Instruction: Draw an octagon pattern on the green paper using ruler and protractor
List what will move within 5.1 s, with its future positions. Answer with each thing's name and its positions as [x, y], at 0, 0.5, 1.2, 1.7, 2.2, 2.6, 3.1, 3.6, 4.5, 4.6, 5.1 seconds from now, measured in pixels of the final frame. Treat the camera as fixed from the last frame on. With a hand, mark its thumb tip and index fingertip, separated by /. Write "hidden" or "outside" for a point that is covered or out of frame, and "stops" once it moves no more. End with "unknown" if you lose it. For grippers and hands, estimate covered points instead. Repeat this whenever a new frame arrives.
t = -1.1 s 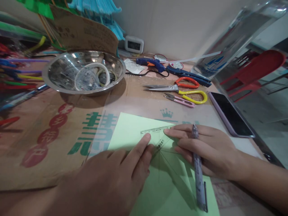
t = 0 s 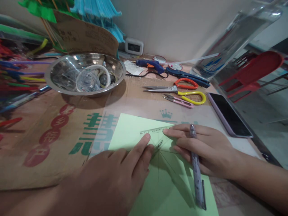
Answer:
purple pen: [196, 166] [196, 166] [197, 166] [220, 161] [183, 111] [184, 113] [188, 117] [192, 112] [202, 114] [202, 114] [196, 100]
right hand: [177, 148]/[176, 149] [176, 148]/[175, 148] [177, 147]/[175, 148] [187, 146]/[174, 136] [144, 119]/[158, 121] [146, 120]/[159, 123] [147, 122]/[159, 125] [154, 118]/[167, 121] [160, 117]/[174, 122] [160, 117]/[174, 121] [160, 107]/[174, 109]

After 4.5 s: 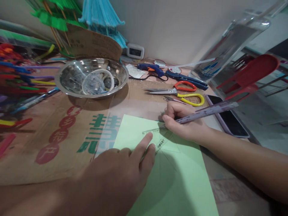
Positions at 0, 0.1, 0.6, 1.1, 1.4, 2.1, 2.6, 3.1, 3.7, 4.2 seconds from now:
light green paper sheet: [162, 170] [162, 170] [162, 170] [162, 170] [162, 170] [162, 170] [161, 171] [158, 162] [150, 159] [151, 161]
clear triangular ruler: [157, 137] [157, 137] [158, 141] [161, 152] [163, 155] [164, 154] [163, 153] [161, 150] [155, 147] [156, 148]
purple pen: [200, 115] [200, 115] [194, 102] [191, 104] [178, 121] [141, 130] [142, 123] [149, 113] [170, 116] [196, 159]
left hand: [129, 165]/[150, 148] [129, 167]/[150, 148] [131, 169]/[151, 152] [138, 178]/[152, 166] [152, 185]/[148, 169] [152, 181]/[149, 166] [150, 179]/[149, 164] [149, 171]/[144, 159] [145, 153]/[134, 153] [148, 155]/[147, 152]
right hand: [161, 118]/[174, 122] [161, 118]/[175, 122] [161, 108]/[174, 111] [159, 103]/[167, 112] [153, 113]/[151, 114] [129, 133]/[127, 125] [129, 128]/[130, 116] [141, 113]/[143, 105] [153, 113]/[162, 107] [169, 163]/[175, 141]

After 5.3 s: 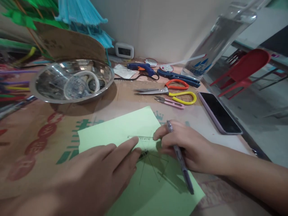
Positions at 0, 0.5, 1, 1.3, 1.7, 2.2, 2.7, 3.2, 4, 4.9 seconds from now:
clear triangular ruler: [142, 146] [145, 141] [145, 143] [146, 142] [146, 142] [145, 140] stops
purple pen: [180, 157] [182, 153] [184, 154] [184, 153] [183, 152] [182, 151] stops
right hand: [162, 147]/[163, 152] [170, 142]/[164, 145] [171, 145]/[163, 146] [172, 144]/[163, 145] [171, 142]/[164, 145] [170, 136]/[164, 141] stops

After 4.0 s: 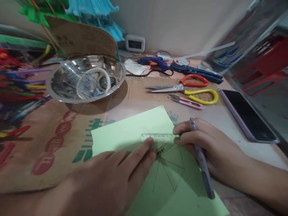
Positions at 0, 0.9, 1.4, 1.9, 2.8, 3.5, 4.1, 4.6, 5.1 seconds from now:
clear triangular ruler: [158, 143] [158, 143] [158, 143] [158, 143] [158, 143] [157, 143] [160, 156] [160, 154] [162, 154]
purple pen: [202, 158] [202, 158] [248, 177] [196, 114] [193, 111] [198, 104] [191, 98] [204, 112] [171, 116]
left hand: [127, 173]/[152, 153] [120, 172]/[152, 148] unknown
right hand: [184, 138]/[179, 145] [185, 139]/[178, 145] [201, 159]/[178, 137] [150, 122]/[164, 126] [153, 122]/[167, 126] [164, 122]/[176, 125] [160, 109]/[174, 109] [166, 102]/[161, 104] [154, 118]/[154, 108]

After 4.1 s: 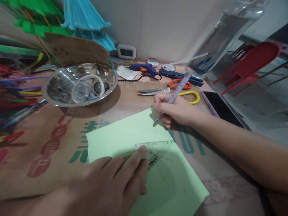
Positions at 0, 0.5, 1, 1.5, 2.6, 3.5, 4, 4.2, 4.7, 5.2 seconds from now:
light green paper sheet: [147, 164] [147, 164] [145, 164] [144, 157] [146, 165] stops
clear triangular ruler: [151, 151] [152, 150] [154, 150] [144, 146] [152, 150] [152, 147] [153, 145] stops
purple pen: [173, 98] [184, 109] [159, 116] [180, 120] [189, 162] [189, 157] stops
left hand: [137, 182]/[144, 162] [130, 173]/[143, 163] [142, 175]/[143, 161] [133, 151]/[125, 150] [146, 175]/[145, 163] [129, 177]/[147, 157] [126, 174]/[149, 153] [127, 175]/[148, 153] [123, 173]/[148, 153] [120, 176]/[149, 154]
right hand: [150, 109]/[161, 109] [153, 103]/[151, 105] [144, 117]/[144, 109] [163, 118]/[165, 111] [165, 150]/[161, 147] [173, 141]/[166, 145] [173, 140]/[167, 144] stops

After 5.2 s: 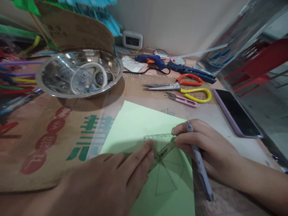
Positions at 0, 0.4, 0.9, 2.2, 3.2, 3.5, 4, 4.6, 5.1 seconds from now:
clear triangular ruler: [159, 145] [159, 144] [159, 144] [159, 146] [159, 145] [158, 144] [159, 155] [161, 159] [161, 156]
purple pen: [200, 161] [199, 160] [241, 144] [207, 121] [204, 110] [197, 96] [199, 105] [144, 118] [138, 120]
left hand: [122, 175]/[154, 154] [126, 175]/[152, 152] [122, 172]/[152, 154] [127, 174]/[151, 151] [126, 176]/[155, 151] [124, 175]/[151, 153] [148, 193]/[149, 163] [148, 185]/[143, 170] [149, 183]/[143, 170]
right hand: [183, 140]/[175, 144] [182, 140]/[175, 144] [167, 130]/[162, 140] [151, 123]/[166, 129] [159, 124]/[177, 127] [161, 112]/[178, 115] [152, 110]/[154, 111] [133, 121]/[134, 107] [129, 125]/[130, 111]

